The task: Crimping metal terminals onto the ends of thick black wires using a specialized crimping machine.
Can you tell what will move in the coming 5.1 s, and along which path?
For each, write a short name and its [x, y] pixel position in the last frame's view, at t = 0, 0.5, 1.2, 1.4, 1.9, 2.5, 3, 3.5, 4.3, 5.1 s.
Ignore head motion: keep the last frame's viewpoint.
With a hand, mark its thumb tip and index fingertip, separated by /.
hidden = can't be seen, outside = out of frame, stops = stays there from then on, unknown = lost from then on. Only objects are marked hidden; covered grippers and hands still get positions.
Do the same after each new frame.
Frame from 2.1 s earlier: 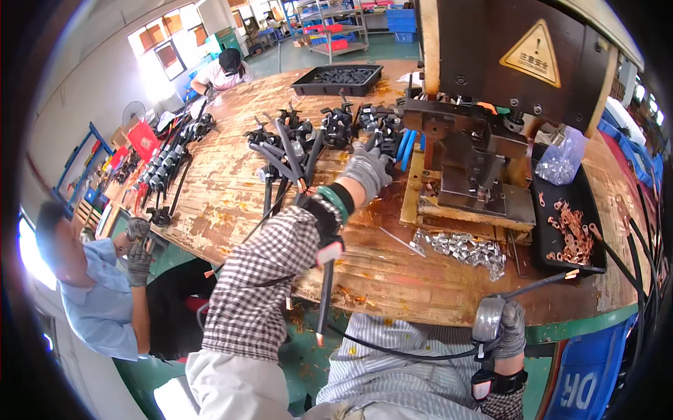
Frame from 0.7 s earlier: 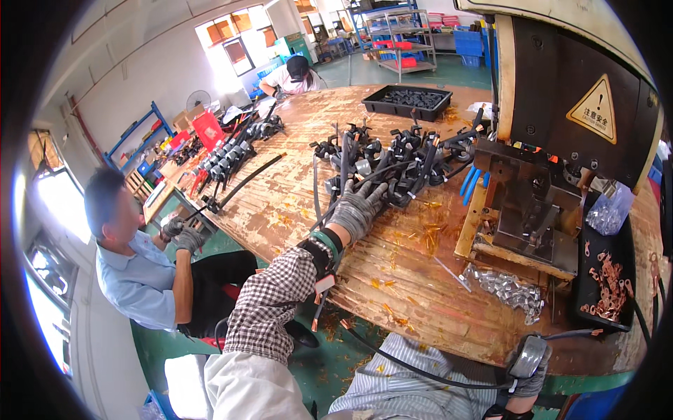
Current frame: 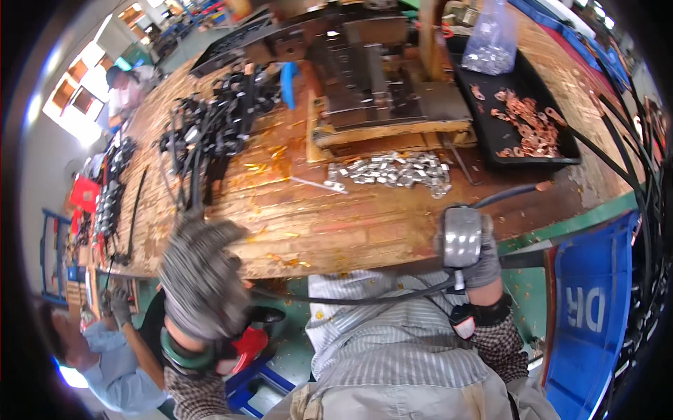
black cable assembly with ring core: [462, 237] [523, 215] [488, 255] [483, 257] [401, 261] [370, 277] [329, 261] [291, 215] [267, 231] [267, 232]
left hand: [235, 273]/[240, 266] [356, 366]/[353, 308] [173, 270]/[168, 250] [162, 248]/[163, 233] [272, 352]/[215, 289] [360, 318]/[318, 250] [318, 297]/[292, 240] [311, 246]/[290, 192] [364, 230]/[368, 210] [368, 213]/[369, 201]
right hand: [488, 221]/[453, 210] [520, 223]/[496, 191] [512, 238]/[494, 229] [498, 244]/[487, 232] [435, 249]/[393, 233] [380, 292]/[381, 229] [412, 263]/[414, 245] [385, 222]/[387, 218] [379, 215]/[372, 241] [452, 184]/[458, 173]

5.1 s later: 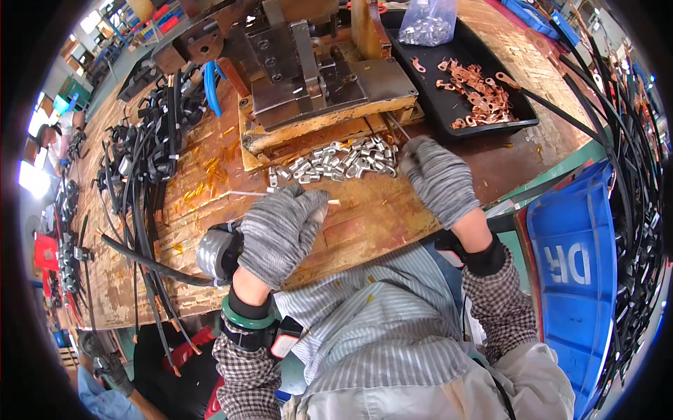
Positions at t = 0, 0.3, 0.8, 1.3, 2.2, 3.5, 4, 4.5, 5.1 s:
black cable assembly with ring core: [219, 253] [216, 251] [215, 252] [217, 252] [224, 252] [183, 166] [184, 160] [183, 160] [176, 173]
small silver terminal lug: hidden [371, 179] [338, 201] [342, 199] [335, 207] [316, 92] [317, 79] [314, 78] [304, 86]
left hand: [320, 211]/[320, 198] [320, 209]/[318, 195] [319, 207]/[317, 192] [323, 207]/[323, 191] [227, 238]/[185, 215] [185, 166]/[176, 153] [184, 163]/[171, 150] [182, 167]/[165, 151] [181, 169]/[166, 154]
right hand: [405, 163]/[410, 151] [380, 185]/[369, 174] [350, 204]/[339, 197] [353, 203]/[341, 192] [345, 209]/[336, 201] [333, 84]/[322, 81] [323, 73]/[319, 69] [322, 73]/[318, 72] [342, 61]/[341, 60]

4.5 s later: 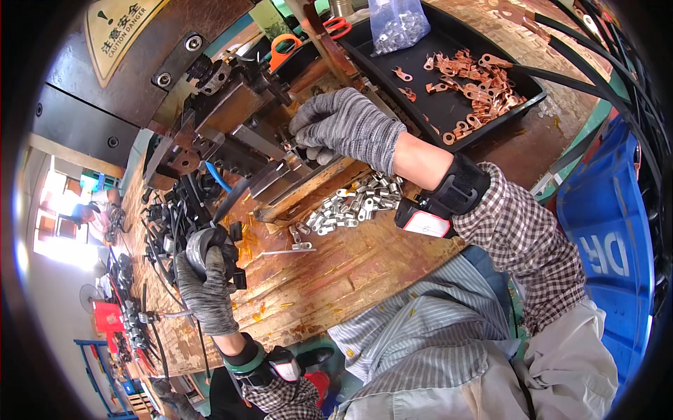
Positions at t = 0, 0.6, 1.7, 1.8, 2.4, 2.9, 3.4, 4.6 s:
black cable assembly with ring core: [208, 250] [209, 253] [271, 400] [277, 410] [208, 328] [211, 319] [212, 308] [212, 322]
left hand: [212, 249]/[194, 237] [212, 251]/[196, 239] [285, 413]/[291, 406] outside [220, 332]/[220, 319] [381, 302]/[368, 273] [367, 264]/[363, 250] [367, 243]/[368, 227]
right hand: [298, 137]/[295, 135] [308, 122]/[310, 117] [387, 326]/[359, 314] outside [405, 263]/[409, 248] [386, 292]/[385, 277] [448, 86]/[450, 75] [406, 231]/[396, 228]

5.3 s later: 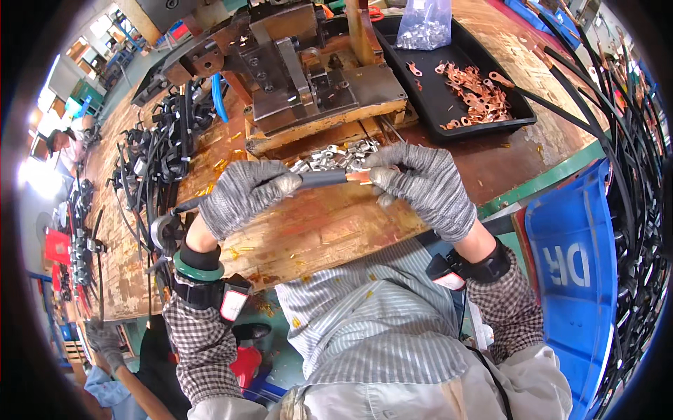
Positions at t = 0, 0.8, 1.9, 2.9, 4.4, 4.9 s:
black cable assembly with ring core: [166, 232] [191, 135] [204, 117] [171, 223] [191, 271] [368, 309]
copper ring terminal: [364, 176] [316, 101] [314, 91] [363, 169] hidden hidden
left hand: [295, 184]/[291, 186] [248, 126]/[245, 128] [235, 117]/[238, 107] [332, 187]/[336, 167] [191, 254]/[184, 232] [235, 270]/[220, 237]
right hand: [377, 173]/[369, 168] [335, 90]/[326, 82] [357, 56]/[354, 58] [386, 170]/[383, 169] [446, 179]/[432, 133] [393, 262]/[382, 253]

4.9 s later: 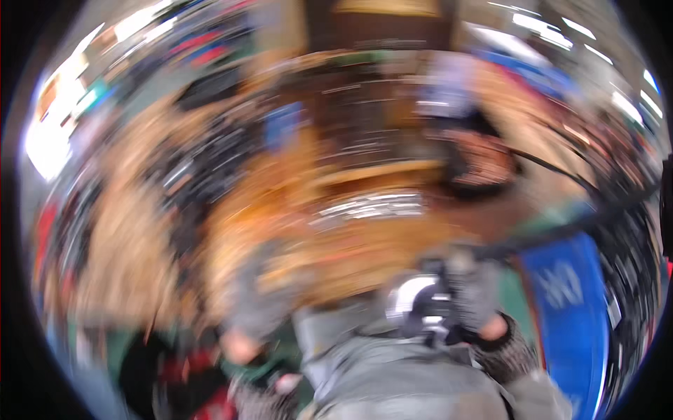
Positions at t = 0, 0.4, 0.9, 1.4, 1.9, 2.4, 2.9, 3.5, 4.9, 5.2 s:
black cable assembly with ring core: [421, 302] hidden [649, 290] [638, 281] hidden hidden hidden hidden hidden hidden
black cable assembly with ring core: hidden hidden hidden hidden hidden hidden [196, 200] [233, 236] [292, 265] [283, 263]
left hand: [296, 281]/[278, 252] [390, 271]/[392, 251] [317, 268]/[313, 251] [264, 269]/[253, 260] [238, 277]/[228, 270] [235, 284]/[223, 269] [210, 210]/[200, 180] [229, 238]/[225, 217] [371, 282]/[366, 259] [373, 282]/[376, 257]

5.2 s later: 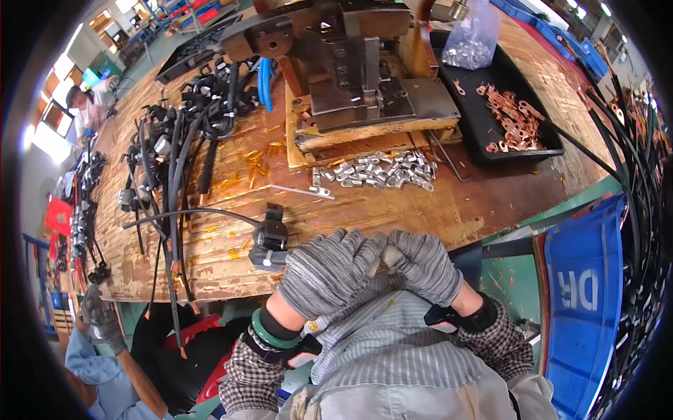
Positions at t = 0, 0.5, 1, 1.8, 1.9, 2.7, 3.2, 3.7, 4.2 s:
black cable assembly with ring core: [269, 244] [268, 247] [262, 239] [262, 237] [262, 236] [269, 243] [266, 244] [221, 224] [226, 163]
small silver terminal lug: hidden hidden hidden [390, 219] [391, 219] [395, 234] [390, 229] [397, 159] [376, 111]
left hand: [376, 268]/[381, 239] [364, 270]/[378, 250] [365, 230]/[371, 216] [363, 230]/[365, 211] [366, 229]/[368, 209] [374, 246]/[385, 223] [285, 264]/[257, 242] [257, 220]/[208, 186] [235, 160]/[208, 147]
right hand: [384, 256]/[382, 249] [421, 195]/[419, 179] [410, 172]/[407, 164] [400, 219]/[387, 216] [402, 216]/[389, 215] [408, 229]/[394, 225] [400, 226]/[389, 223] [416, 152]/[407, 146] [395, 107]/[388, 100]

